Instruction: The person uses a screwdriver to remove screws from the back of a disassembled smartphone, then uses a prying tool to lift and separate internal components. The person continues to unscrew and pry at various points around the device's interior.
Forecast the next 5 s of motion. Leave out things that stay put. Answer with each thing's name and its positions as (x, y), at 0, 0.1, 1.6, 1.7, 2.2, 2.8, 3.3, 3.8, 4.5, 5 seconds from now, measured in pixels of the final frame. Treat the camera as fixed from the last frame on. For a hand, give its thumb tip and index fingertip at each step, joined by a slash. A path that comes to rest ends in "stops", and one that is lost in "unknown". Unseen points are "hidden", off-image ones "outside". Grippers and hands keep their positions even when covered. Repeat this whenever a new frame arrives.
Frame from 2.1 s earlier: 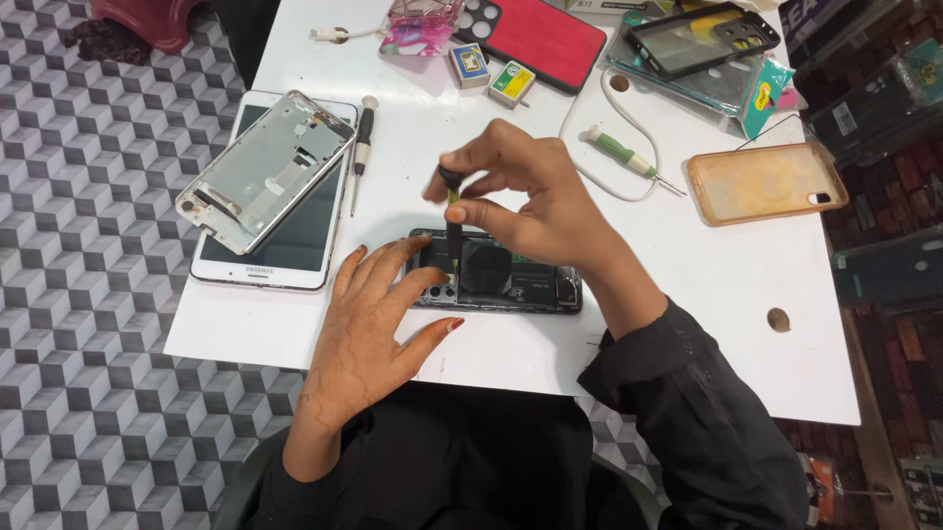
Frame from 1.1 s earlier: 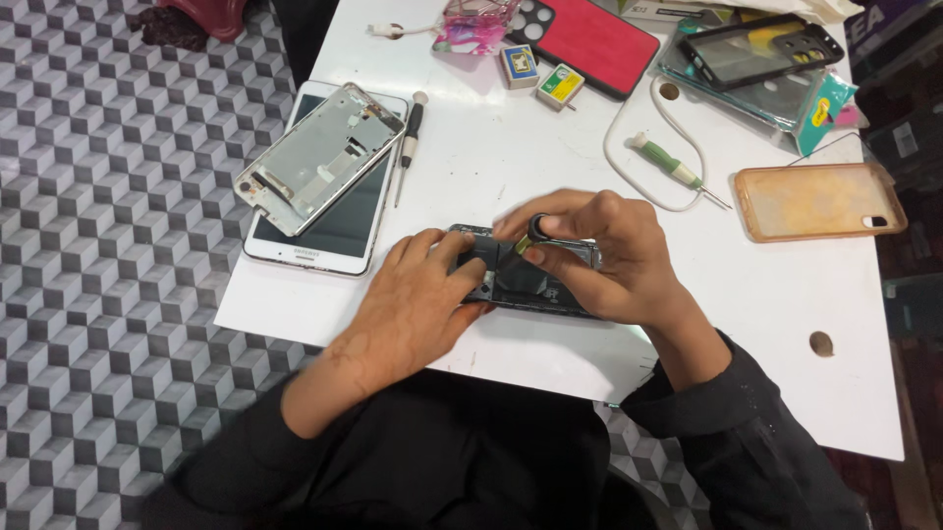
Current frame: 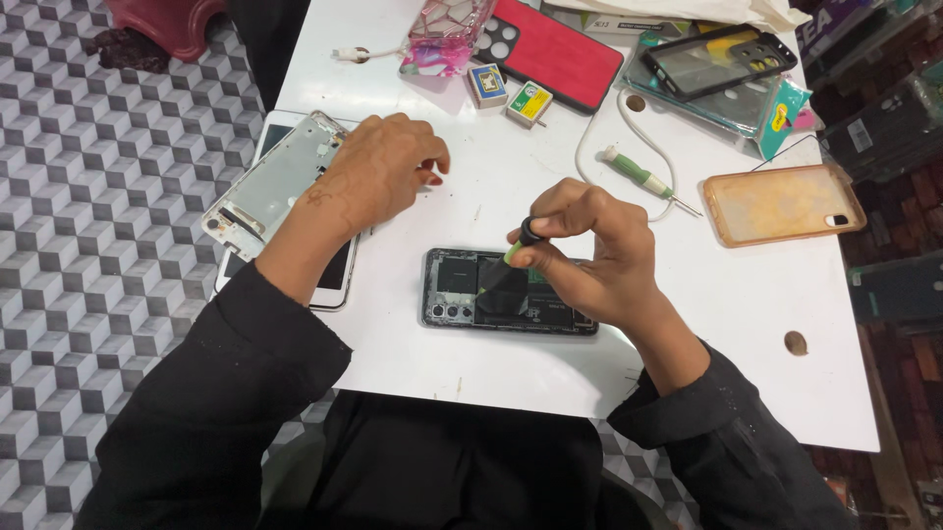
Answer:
black and green screwdriver: (510, 256) (508, 255) (488, 261) (495, 261) (505, 253) (511, 247) (537, 212) (543, 230) (543, 269) (543, 297)
left hand: (433, 178)/(436, 174) (440, 186)/(442, 178) (459, 241)/(455, 232) (468, 267)/(475, 256) (453, 287)/(456, 287) (444, 286)/(451, 297) (523, 215)/(516, 215) (505, 207)/(514, 213) (518, 248)/(520, 239) (522, 258)/(526, 250)
right hand: (510, 247)/(548, 230) (507, 251)/(549, 231) (494, 263)/(516, 232) (482, 281)/(525, 232) (494, 250)/(542, 221) (503, 233)/(553, 201) (534, 215)/(555, 158) (523, 214)/(512, 196) (537, 226)/(527, 221) (527, 230)/(527, 229)

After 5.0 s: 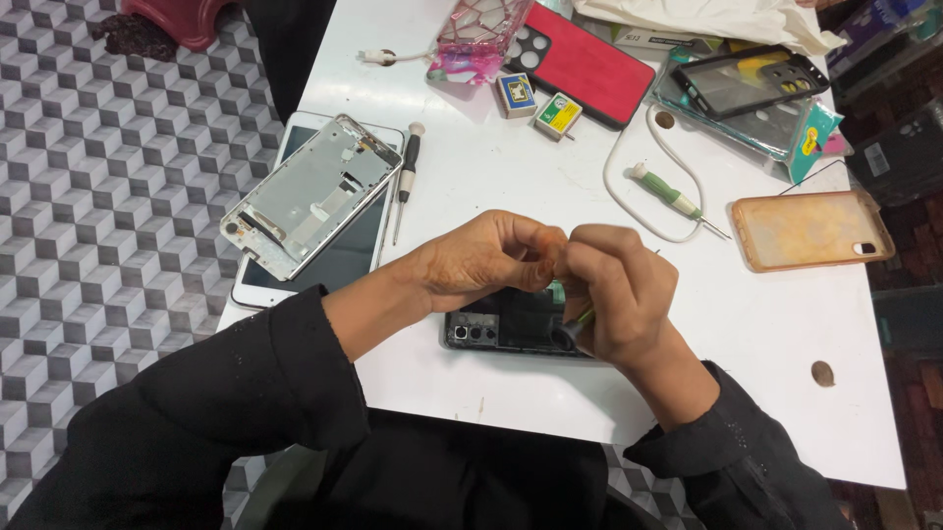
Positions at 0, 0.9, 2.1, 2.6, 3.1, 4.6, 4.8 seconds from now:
black and green screwdriver: (578, 324) (651, 250) (658, 263) (664, 269) (666, 271) (647, 282) (643, 286)
left hand: (553, 281)/(556, 271) (543, 362)/(569, 284) (530, 366)/(574, 300) stops
right hand: (562, 253)/(566, 254) (634, 188)/(634, 204) (646, 259)/(634, 243) (643, 275)/(628, 256) (636, 271)/(629, 257) (623, 298)/(599, 280) (633, 307)/(603, 287)

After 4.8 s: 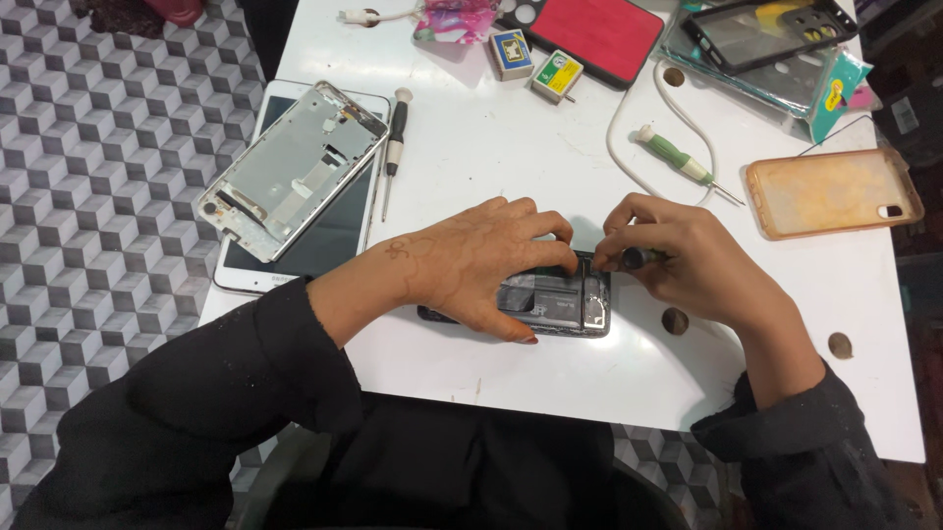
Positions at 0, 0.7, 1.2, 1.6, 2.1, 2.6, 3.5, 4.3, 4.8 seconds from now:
black and green screwdriver: (641, 258) (641, 261) (668, 234) (739, 206) (695, 204) (678, 206) (648, 225) stops
right hand: (631, 280)/(599, 260) (624, 279)/(591, 261) (618, 240)/(612, 218) (693, 194)/(680, 169) (790, 164)/(725, 205) (742, 185)/(689, 217) (676, 227)/(620, 240) (623, 257)/(705, 191) (627, 256)/(698, 203)

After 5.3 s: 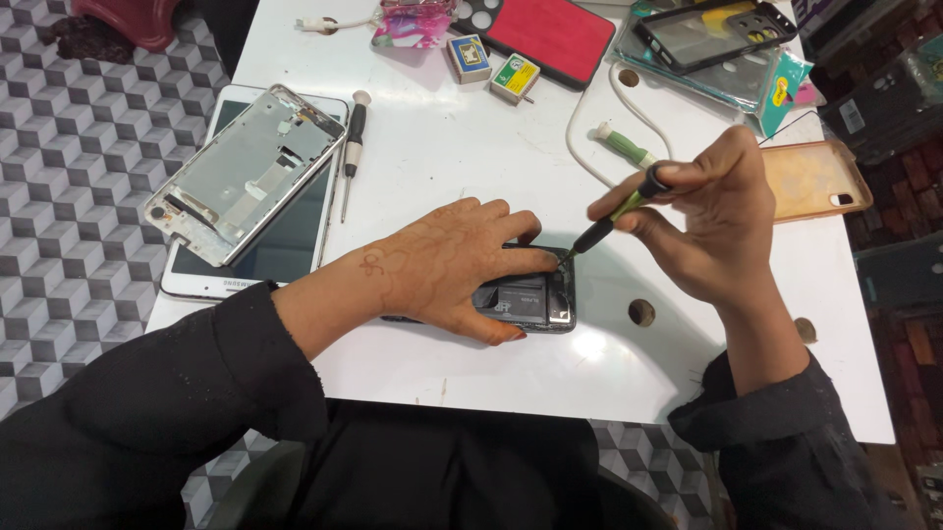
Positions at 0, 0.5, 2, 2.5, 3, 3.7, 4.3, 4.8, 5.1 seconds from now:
left hand: (510, 339)/(545, 271) (511, 341)/(546, 269) (427, 173)/(416, 174) (431, 177)/(412, 176) (418, 165)/(414, 162) (397, 157)/(425, 153) (461, 172)/(473, 160) (516, 291)/(531, 287) (518, 286)/(539, 285)
right hand: (612, 215)/(681, 175) (622, 205)/(688, 175) (603, 209)/(661, 174) (603, 208)/(659, 173) (608, 196)/(657, 167) (622, 189)/(661, 162) (580, 231)/(652, 172) (581, 240)/(668, 155) (587, 207)/(681, 151)

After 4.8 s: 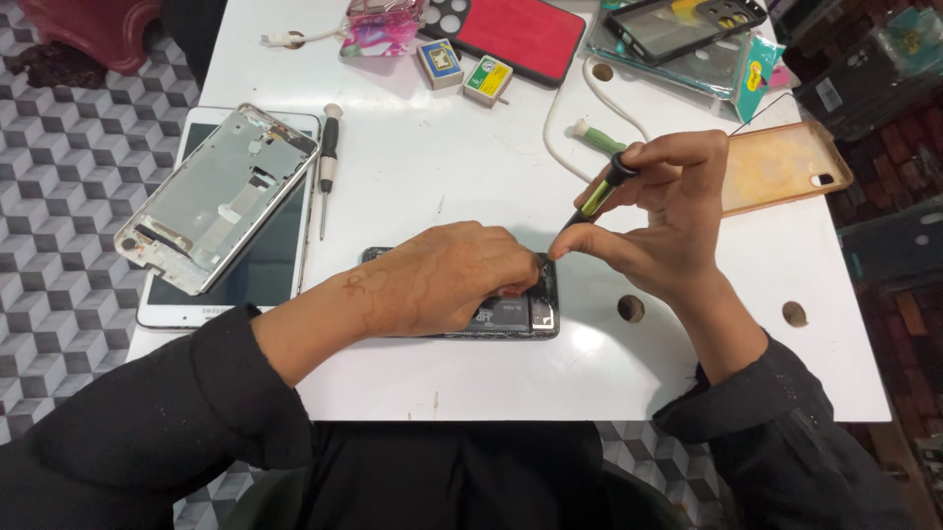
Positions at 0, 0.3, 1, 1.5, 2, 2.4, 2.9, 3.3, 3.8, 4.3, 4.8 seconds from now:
black and green screwdriver: (588, 206) (597, 199) (590, 238) (567, 271) (595, 237) (617, 211) (608, 183) (610, 176) (577, 240) (567, 258) (570, 252)
black smartphone with exposed internals: (458, 293) (459, 292) (460, 291) (460, 291) (460, 291) (459, 288) (457, 276) (457, 274) (447, 267) stops
left hand: (499, 295)/(513, 290) (501, 289)/(521, 288) (509, 209)/(523, 213) (513, 231)/(525, 226) (516, 239)/(552, 203) (521, 354)/(543, 294) (518, 316)/(533, 240) (506, 335)/(526, 242) (497, 324)/(514, 239) (499, 323)/(498, 252) (497, 324)/(502, 250)
right hand: (559, 241)/(637, 152) (563, 207)/(649, 147) (517, 222)/(551, 166) (540, 217)/(517, 211) (591, 179)/(591, 174) (623, 169)/(614, 160) (614, 174)/(593, 160) (591, 185)/(582, 177) (543, 263)/(545, 224) (566, 265)/(532, 238) (560, 271)/(532, 244)

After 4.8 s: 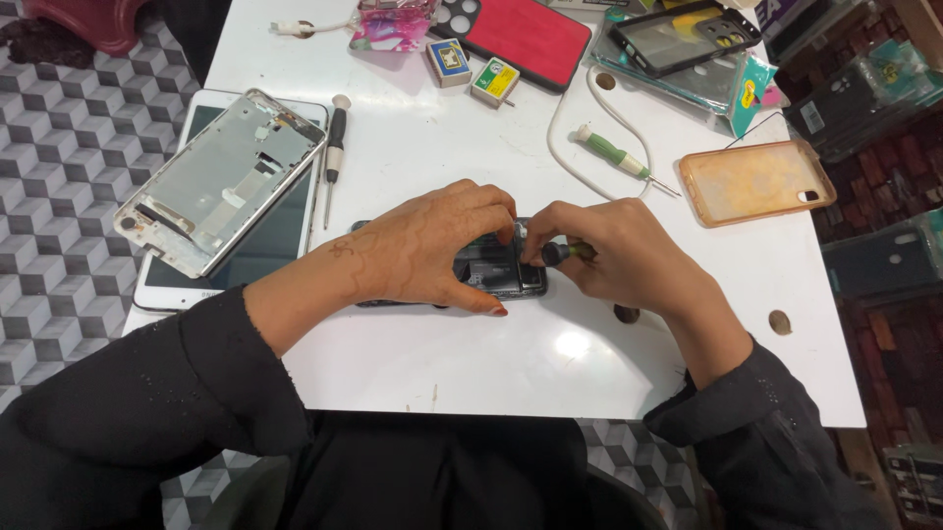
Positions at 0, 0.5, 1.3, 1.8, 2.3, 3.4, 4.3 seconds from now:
black and green screwdriver: (570, 250) (572, 249) (565, 250) (568, 217) (564, 205) (542, 266) (552, 257)
left hand: (497, 318)/(504, 246) (496, 319)/(503, 247) (495, 316)/(503, 249) (496, 318)/(507, 251) (497, 321)/(509, 255) (497, 321)/(482, 259) (496, 317)/(481, 256)
right hand: (558, 269)/(534, 241) (554, 270)/(537, 247) (546, 271)/(533, 250) (533, 266)/(540, 237) (528, 264)/(532, 235) (554, 272)/(524, 256) (529, 266)/(520, 241)

